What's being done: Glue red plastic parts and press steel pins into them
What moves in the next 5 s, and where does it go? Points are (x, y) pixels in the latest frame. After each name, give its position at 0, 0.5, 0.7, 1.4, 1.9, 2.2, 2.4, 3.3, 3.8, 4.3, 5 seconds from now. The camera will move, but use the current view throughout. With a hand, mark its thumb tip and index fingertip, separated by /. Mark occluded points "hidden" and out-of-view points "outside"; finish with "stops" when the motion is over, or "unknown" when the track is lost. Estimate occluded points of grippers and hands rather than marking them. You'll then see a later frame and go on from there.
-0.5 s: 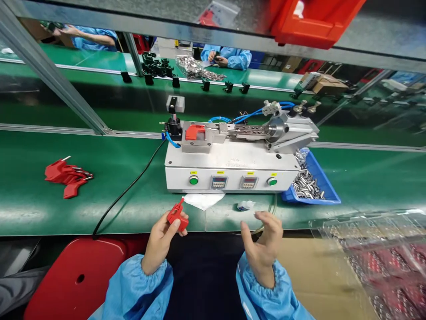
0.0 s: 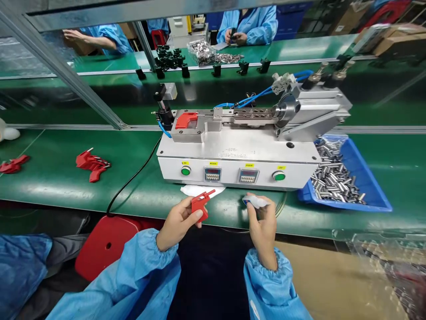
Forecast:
white glue bottle: (255, 202) (278, 211) (278, 208) (264, 201) (265, 201) (265, 201) (265, 201) (254, 207) stops
red plastic part: (186, 120) (186, 120) (186, 120) (186, 120) (186, 120) (186, 120) (186, 120) (186, 120) (186, 120) (192, 118) (236, 153)
red plastic part: (200, 205) (230, 201) (224, 202) (217, 202) (217, 202) (218, 202) (218, 202) (207, 208) (197, 198) (199, 199) (195, 200)
left hand: (205, 207)/(207, 205) (236, 202)/(232, 199) (228, 204)/(227, 200) (220, 205)/(222, 200) (221, 205)/(222, 200) (221, 204)/(222, 201) (221, 205)/(222, 201) (210, 205)/(208, 198) (200, 195)/(200, 191) (201, 199)/(202, 194) (198, 195)/(201, 191)
right hand: (248, 200)/(252, 195) (274, 207)/(276, 201) (271, 201)/(268, 198) (255, 192)/(256, 194) (256, 193)/(256, 194) (257, 193)/(257, 195) (256, 193)/(257, 195) (250, 206)/(254, 203) (270, 189)/(268, 183) (201, 114)/(199, 116) (251, 151)/(248, 152)

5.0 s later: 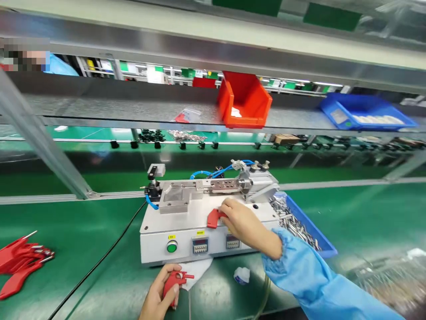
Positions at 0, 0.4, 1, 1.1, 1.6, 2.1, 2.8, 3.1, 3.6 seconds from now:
red plastic part: (174, 284) (172, 294) (179, 285) (180, 288) (178, 287) (175, 277) (172, 245) (178, 183) (177, 187)
steel pin: hidden hidden hidden (299, 217) (238, 200) (188, 182) stops
left hand: (179, 276)/(180, 267) (180, 288)/(179, 276) (182, 281)/(184, 273) (182, 282)/(184, 274) (184, 281)/(185, 273) (180, 273)/(178, 270) (174, 244)/(180, 231) (174, 184)/(173, 182) (175, 192)/(173, 191)
right hand: (224, 215)/(222, 215) (298, 209)/(294, 214) (287, 212)/(291, 216) (290, 202)/(292, 206) (230, 195)/(234, 191) (189, 181)/(188, 187) (225, 209)/(220, 206) (249, 250)/(242, 249) (257, 249)/(252, 246)

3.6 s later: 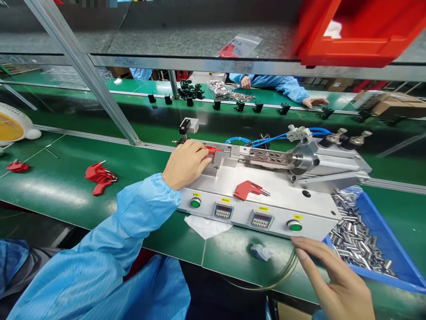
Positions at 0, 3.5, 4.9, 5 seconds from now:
red plastic part: (210, 152) hidden (201, 156) (201, 156)
red plastic part: hidden hidden outside (261, 292)

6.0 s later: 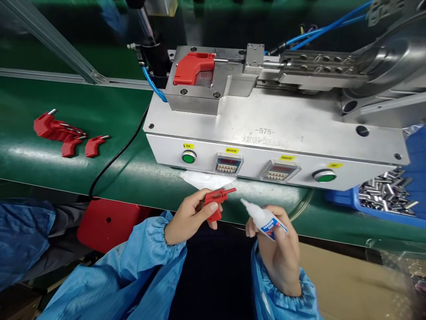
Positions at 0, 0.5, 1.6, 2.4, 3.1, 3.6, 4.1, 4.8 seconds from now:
white glue bottle: (264, 220) (262, 218) (261, 217) (259, 215) (257, 215) (278, 221) (277, 210) (277, 210)
red plastic part: (214, 203) (217, 206) (219, 206) (221, 206) (221, 213) (216, 208) (200, 203) (200, 202)
left hand: (221, 199)/(222, 204) (223, 204)/(224, 207) (225, 207)/(228, 205) (221, 208)/(228, 194) (224, 208)/(230, 208) (220, 203)/(222, 199) (210, 204)/(202, 191) (210, 202)/(203, 190)
right hand: (274, 222)/(261, 214) (260, 213)/(254, 209) (263, 212)/(255, 212) (267, 208)/(255, 216) (264, 208)/(252, 215) (273, 220)/(266, 212) (268, 221)/(278, 205) (382, 186)/(378, 188)

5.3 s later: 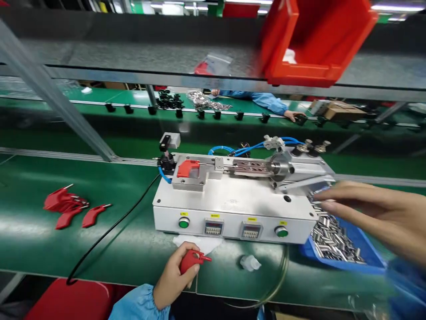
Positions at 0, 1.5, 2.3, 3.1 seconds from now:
red plastic part: (187, 167) (189, 164) (241, 197) (241, 201)
red plastic part: (192, 260) (192, 264) (195, 164) (189, 170)
steel pin: (204, 164) hidden (259, 197) (261, 204)
steel pin: (315, 202) hidden (210, 164) (210, 164)
left hand: (200, 259)/(196, 251) (198, 269)/(203, 256) (190, 156)/(193, 160) (184, 194)/(190, 192)
right hand: (320, 208)/(311, 201) (196, 161)/(192, 162) (251, 195)/(246, 194) (294, 234)/(284, 228)

